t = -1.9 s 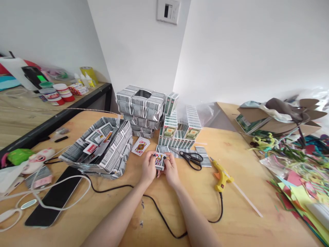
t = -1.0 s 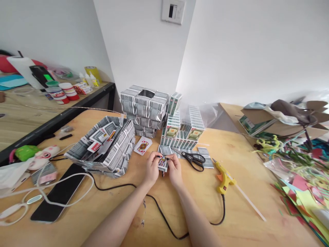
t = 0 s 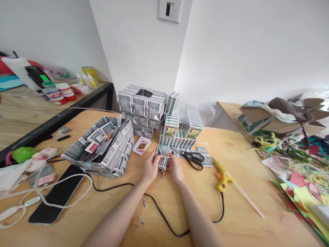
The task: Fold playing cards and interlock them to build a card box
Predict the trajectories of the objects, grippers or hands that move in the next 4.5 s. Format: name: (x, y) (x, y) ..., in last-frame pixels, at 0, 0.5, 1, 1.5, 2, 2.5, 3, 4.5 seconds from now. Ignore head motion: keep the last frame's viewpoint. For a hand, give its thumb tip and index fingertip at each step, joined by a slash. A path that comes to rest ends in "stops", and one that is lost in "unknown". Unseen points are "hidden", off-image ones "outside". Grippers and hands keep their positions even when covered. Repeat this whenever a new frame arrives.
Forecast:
left hand: (160, 156)/(159, 161) (160, 157)/(159, 162) (161, 158)/(161, 163) (163, 158)/(163, 162) (160, 157)/(163, 157) (158, 156)/(160, 156) (157, 157)/(160, 156) (162, 160)/(164, 156)
right hand: (170, 156)/(165, 158) (166, 158)/(163, 165) (166, 159)/(166, 168) (166, 159)/(166, 168) (164, 158)/(162, 164) (165, 162)/(158, 161) (166, 163)/(159, 160) (167, 159)/(165, 160)

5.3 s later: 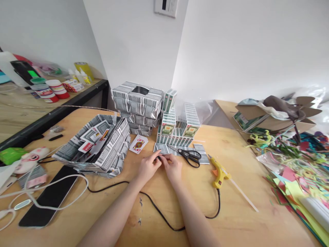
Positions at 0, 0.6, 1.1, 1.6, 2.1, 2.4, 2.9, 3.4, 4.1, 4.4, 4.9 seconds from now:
right hand: (163, 157)/(162, 159) (163, 157)/(164, 155) (166, 158)/(166, 151) (164, 158)/(163, 153) (165, 159)/(162, 155) (165, 158)/(162, 154) (163, 156)/(163, 154) stops

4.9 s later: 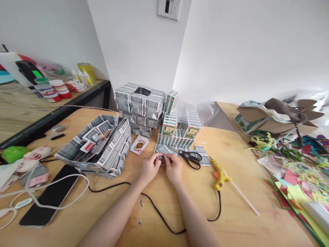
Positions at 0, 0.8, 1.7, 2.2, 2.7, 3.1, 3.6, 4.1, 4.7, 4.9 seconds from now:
left hand: (157, 160)/(162, 155) (155, 155)/(157, 151) (161, 161)/(163, 161) (161, 160)/(158, 159) (162, 163)/(161, 162) stops
right hand: (167, 157)/(164, 158) (166, 157)/(163, 156) (173, 153)/(172, 152) (172, 154)/(173, 155) (170, 155)/(166, 150) (168, 156)/(164, 150) (165, 157)/(163, 150) stops

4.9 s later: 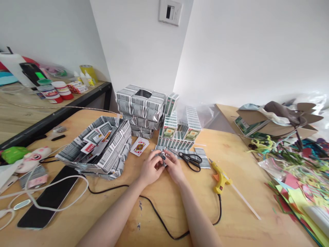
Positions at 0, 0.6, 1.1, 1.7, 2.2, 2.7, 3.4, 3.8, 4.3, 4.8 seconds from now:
left hand: (162, 166)/(162, 165) (165, 167)/(162, 165) (161, 157)/(162, 153) (160, 163)/(160, 149) (157, 162)/(163, 150) (157, 162)/(163, 150) (158, 163)/(163, 150) (158, 163)/(163, 151) (156, 162)/(162, 150) (156, 155)/(158, 150)
right hand: (165, 159)/(164, 151) (166, 159)/(169, 150) (162, 162)/(168, 147) (168, 160)/(169, 149) (167, 157)/(166, 152) (166, 157)/(165, 156) (168, 156)/(167, 162) (168, 156)/(167, 165) (164, 160)/(162, 154) (161, 164)/(163, 162)

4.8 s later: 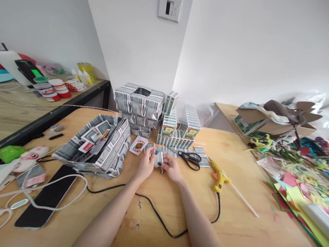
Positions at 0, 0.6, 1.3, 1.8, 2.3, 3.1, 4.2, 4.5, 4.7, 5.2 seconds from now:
folded interlocked playing cards: (158, 158) (156, 162) (158, 164) (158, 164) (161, 163) (163, 161) (161, 154) stops
left hand: (155, 154)/(157, 149) (158, 154)/(157, 158) (157, 155)/(156, 162) (157, 154)/(155, 163) (158, 158)/(155, 166) (161, 159)/(158, 168) (152, 153)/(154, 155) (146, 152)/(147, 146) (145, 152)/(145, 142) (141, 152)/(144, 142)
right hand: (160, 163)/(162, 161) (157, 167)/(159, 162) (161, 156)/(161, 162) (162, 156)/(160, 162) (164, 156)/(163, 163) (169, 155)/(167, 162) (166, 154)/(164, 160) (163, 155)/(162, 153) (164, 155)/(165, 150) (164, 155)/(164, 151)

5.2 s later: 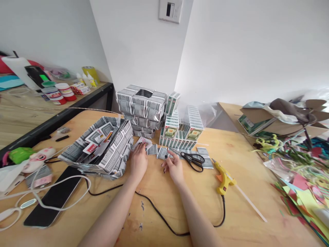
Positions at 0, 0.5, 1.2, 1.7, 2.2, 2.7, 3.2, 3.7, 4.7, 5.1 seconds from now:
red face playing card: (142, 144) (165, 154) (165, 155) (162, 152) (160, 153) (161, 156) stops
ten of hearts playing card: hidden (147, 146) (146, 144) (146, 145) (165, 151) (162, 155) (162, 155) stops
left hand: (143, 153)/(147, 143) (159, 160)/(166, 157) (149, 152)/(148, 144) (149, 152)/(151, 148) (161, 160)/(163, 158) (156, 154)/(155, 150) stops
right hand: (167, 157)/(167, 152) (172, 154)/(164, 160) (172, 154)/(170, 158) (167, 156)/(165, 154) (168, 156)/(166, 155) (167, 156)/(165, 157) (168, 156)/(166, 156) (167, 156)/(165, 158) (166, 157)/(163, 158) (166, 158)/(162, 159)

